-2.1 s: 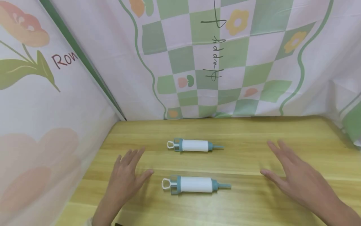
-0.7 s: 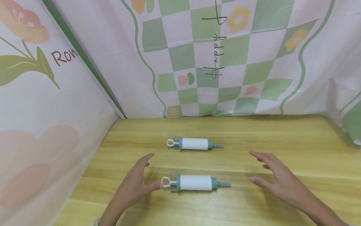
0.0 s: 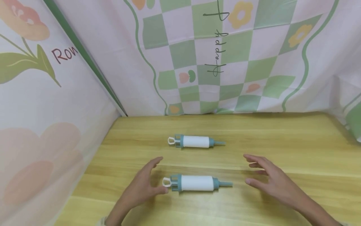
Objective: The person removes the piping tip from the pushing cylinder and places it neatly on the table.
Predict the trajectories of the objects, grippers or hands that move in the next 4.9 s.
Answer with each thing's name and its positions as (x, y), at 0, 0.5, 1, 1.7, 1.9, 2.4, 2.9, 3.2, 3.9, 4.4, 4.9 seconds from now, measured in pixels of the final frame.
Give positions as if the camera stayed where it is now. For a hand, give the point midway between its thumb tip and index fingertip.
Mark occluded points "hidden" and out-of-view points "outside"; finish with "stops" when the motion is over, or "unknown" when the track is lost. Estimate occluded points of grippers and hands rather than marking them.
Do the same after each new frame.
left hand: (173, 173) (176, 174) (179, 176) (182, 177) (184, 177) (186, 178) (188, 178) stops
right hand: (252, 167) (246, 168) (241, 171) (237, 175) (236, 176) (233, 178) (228, 178) (227, 177) (223, 180) stops

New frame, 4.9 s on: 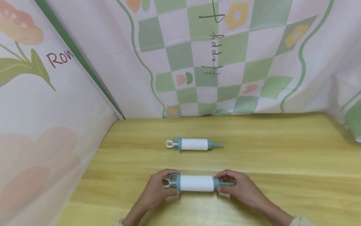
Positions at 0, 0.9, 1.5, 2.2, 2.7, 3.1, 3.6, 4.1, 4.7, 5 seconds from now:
white piping cylinder with plunger: (193, 183) (195, 177) (197, 173) (200, 169) stops
teal screw collar: (217, 183) (219, 176) (222, 173) (226, 169) stops
long teal piping tip: (226, 184) (229, 176) (233, 173) (237, 169) (237, 166) (239, 166) (240, 167) (240, 168) stops
left hand: (187, 183) (188, 178) (191, 173) (193, 168) stops
right hand: (223, 183) (227, 174) (230, 171) (234, 168) (234, 164) (236, 158) (233, 162) (233, 164) stops

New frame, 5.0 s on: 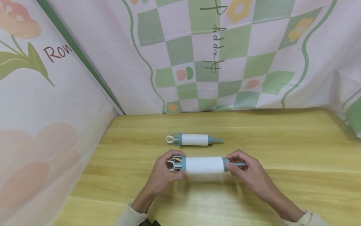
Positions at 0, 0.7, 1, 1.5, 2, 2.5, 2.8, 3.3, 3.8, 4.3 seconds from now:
right hand: (233, 162) (232, 165) (232, 164) (235, 156) (233, 159) (231, 160) (231, 160) (229, 165) (227, 163) (236, 155)

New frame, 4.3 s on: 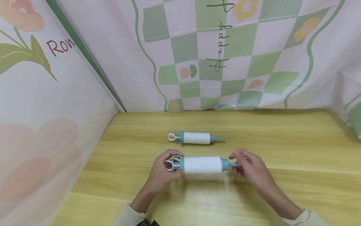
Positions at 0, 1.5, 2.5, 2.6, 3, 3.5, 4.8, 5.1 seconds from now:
white piping cylinder with plunger: (199, 164) (199, 165) (199, 165) (199, 165) (199, 166) (198, 165) (192, 162) (191, 165)
long teal piping tip: (235, 164) (237, 166) (242, 166) (242, 166) (242, 166) (235, 166) (239, 165) (239, 165)
right hand: (239, 154) (233, 163) (233, 159) (233, 160) (232, 162) (230, 163) (238, 161) (239, 162)

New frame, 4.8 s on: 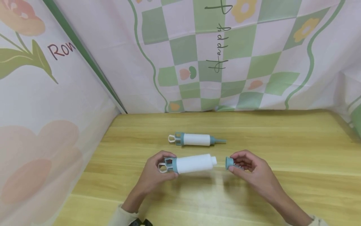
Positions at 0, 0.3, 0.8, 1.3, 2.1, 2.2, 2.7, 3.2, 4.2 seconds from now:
white piping cylinder with plunger: (191, 164) (191, 167) (190, 173) (194, 179) (194, 180) (194, 180) (198, 180) stops
teal screw collar: (229, 163) (230, 164) (230, 165) (231, 165) (230, 165) (230, 165) (231, 165) (231, 165) (221, 166)
left hand: (184, 166) (184, 168) (182, 174) (184, 179) (185, 180) (186, 180) (186, 178) (188, 173) (208, 168)

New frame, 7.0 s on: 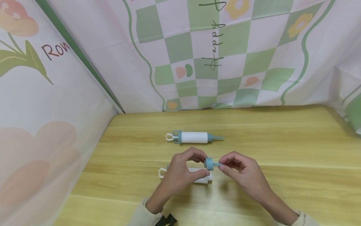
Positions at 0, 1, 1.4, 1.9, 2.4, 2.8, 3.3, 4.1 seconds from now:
teal screw collar: (209, 164) (209, 164) (210, 164) (213, 164) (220, 164) (228, 164) (241, 167) (263, 172)
long teal piping tip: (217, 164) (214, 165) (204, 164) (206, 165) (210, 165) (211, 165) (216, 171) (237, 177)
left hand: (216, 166) (214, 166) (214, 167) (215, 167) (215, 167) (216, 167) (219, 174) (238, 181)
right hand: (227, 165) (224, 165) (222, 162) (221, 162) (228, 163) (237, 162) (248, 166) (270, 170)

